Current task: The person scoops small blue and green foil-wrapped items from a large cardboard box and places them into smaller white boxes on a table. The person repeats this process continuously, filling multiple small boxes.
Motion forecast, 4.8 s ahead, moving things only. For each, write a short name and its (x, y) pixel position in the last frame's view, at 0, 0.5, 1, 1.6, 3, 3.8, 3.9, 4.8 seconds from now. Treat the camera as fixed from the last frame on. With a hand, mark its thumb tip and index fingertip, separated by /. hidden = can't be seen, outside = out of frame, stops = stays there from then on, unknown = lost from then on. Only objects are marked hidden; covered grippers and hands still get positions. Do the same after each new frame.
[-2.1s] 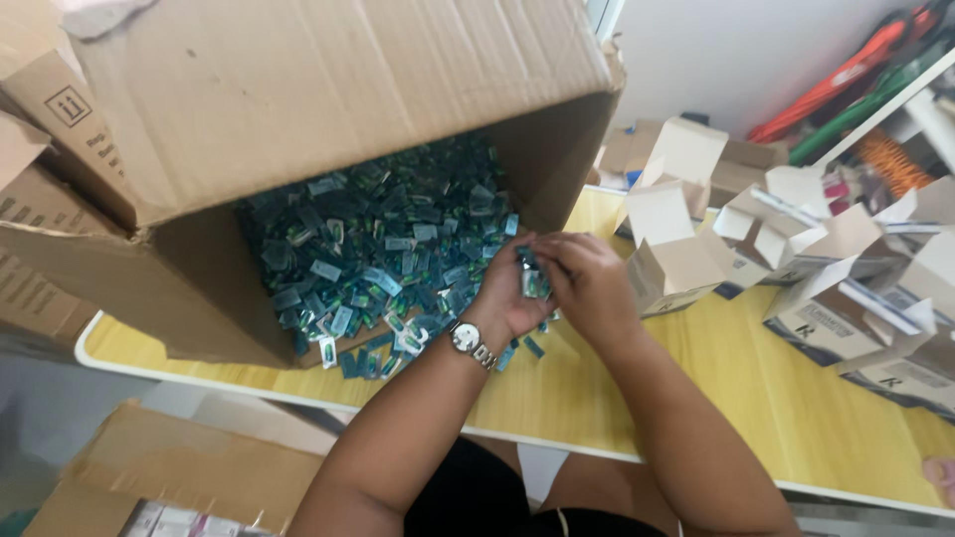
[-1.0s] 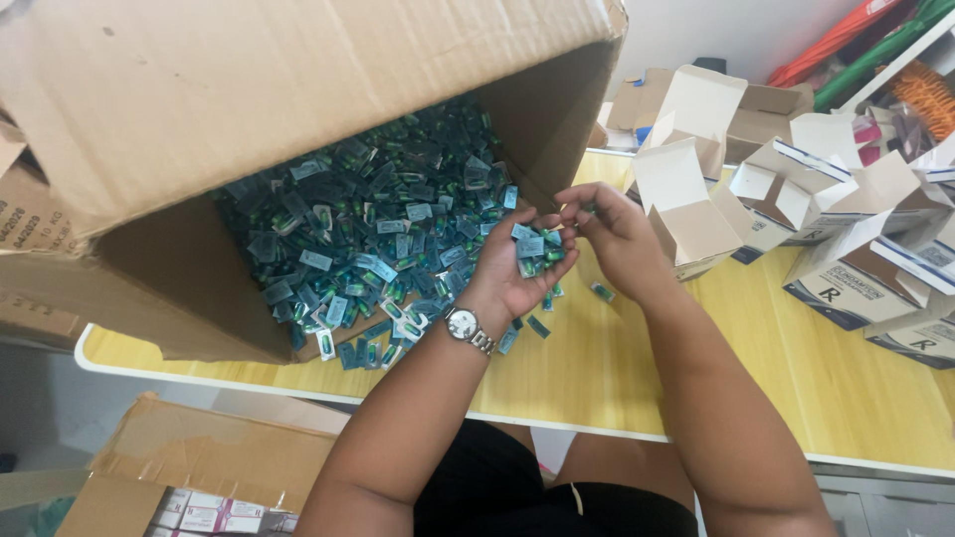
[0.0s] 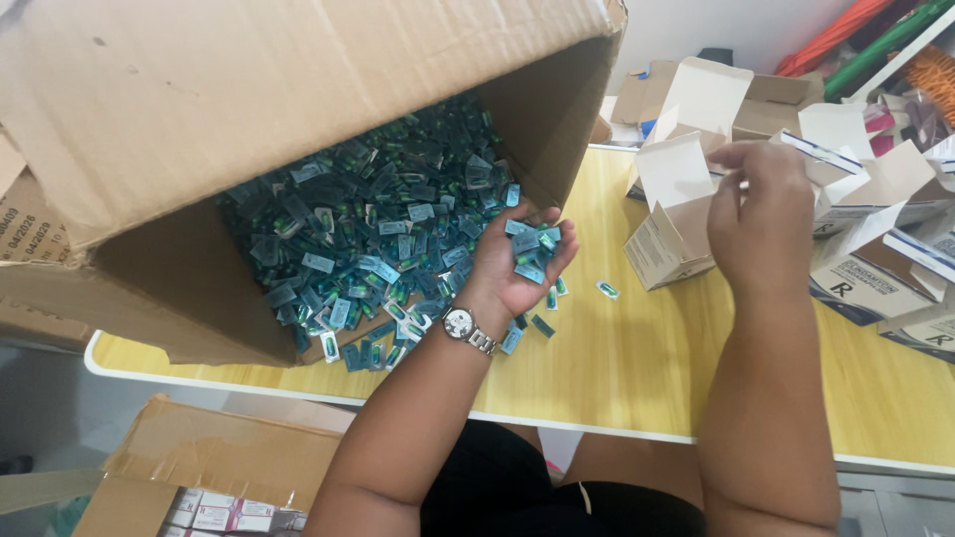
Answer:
blue-green foil packet: hidden hidden hidden hidden (562, 250) (695, 180) (713, 179) hidden
left hand: (525, 205)/(549, 216) (526, 207)/(552, 213) (513, 203)/(544, 210) (503, 207)/(539, 205) (519, 207)/(562, 211) stops
right hand: (729, 173)/(718, 154) (666, 245)/(672, 223) (604, 282)/(610, 261) (595, 256)/(589, 241) (565, 259)/(563, 231) (697, 188)/(707, 174) (718, 186)/(726, 173) (549, 280)/(555, 249)

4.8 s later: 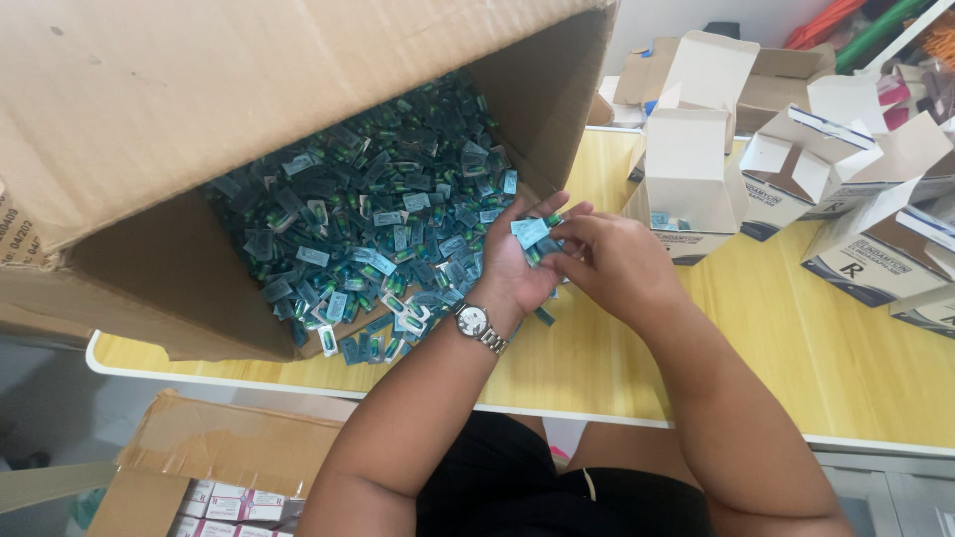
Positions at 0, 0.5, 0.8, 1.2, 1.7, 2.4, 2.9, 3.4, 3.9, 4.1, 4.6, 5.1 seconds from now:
handful of blue-green foil packets: (537, 239) (536, 237) (542, 237) (546, 248) (555, 243) (558, 244) (557, 249) (559, 251) (557, 254) (553, 254) (559, 249) (565, 264)
blue-green foil packet: (549, 249) (642, 179) hidden hidden hidden hidden hidden hidden hidden hidden hidden hidden
blue-green foil packet: hidden hidden hidden (553, 238) (596, 204) hidden hidden hidden hidden hidden hidden hidden
blue-green foil packet: hidden hidden hidden hidden hidden hidden (579, 242) (701, 177) hidden hidden hidden hidden
blue-green foil packet: hidden hidden hidden hidden hidden hidden hidden (578, 253) (581, 252) (592, 248) (703, 185) hidden
left hand: (520, 199)/(564, 197) (520, 195)/(562, 196) (532, 199)/(569, 195) (541, 205)/(581, 206) (543, 205)/(585, 207) (545, 207)/(584, 210) (552, 211)/(591, 214) (553, 212)/(599, 212) (554, 213)/(598, 208) (555, 214)/(600, 210) (559, 209)/(607, 209) (550, 204)/(599, 223)
right hand: (549, 267)/(555, 235) (640, 195)/(647, 178) (665, 184)/(700, 142) (547, 250)/(549, 216) (598, 214)/(584, 189) (599, 240)/(599, 194) (591, 242)/(574, 228) (702, 188)/(710, 168) (581, 264)/(594, 244) (588, 258)/(602, 242) (689, 201)/(719, 192) (566, 263)/(558, 236)

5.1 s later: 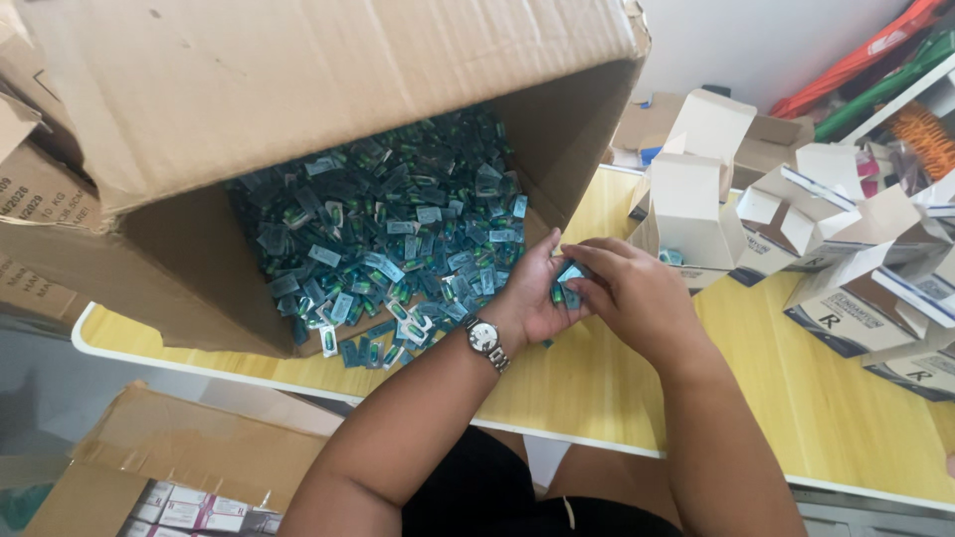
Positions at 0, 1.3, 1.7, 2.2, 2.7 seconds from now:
handful of blue-green foil packets: (567, 286) (553, 294) (536, 279) (525, 271) (529, 274)
blue-green foil packet: hidden (576, 290) (716, 227) hidden hidden
left hand: (557, 227)/(602, 250) (529, 212)/(592, 237) (507, 201)/(570, 208) (484, 201)/(542, 193) (491, 204)/(547, 199)
right hand: (575, 283)/(569, 257) (565, 306)/(565, 274) (678, 227)/(711, 209) (564, 306)/(570, 295) (575, 271)/(573, 262)

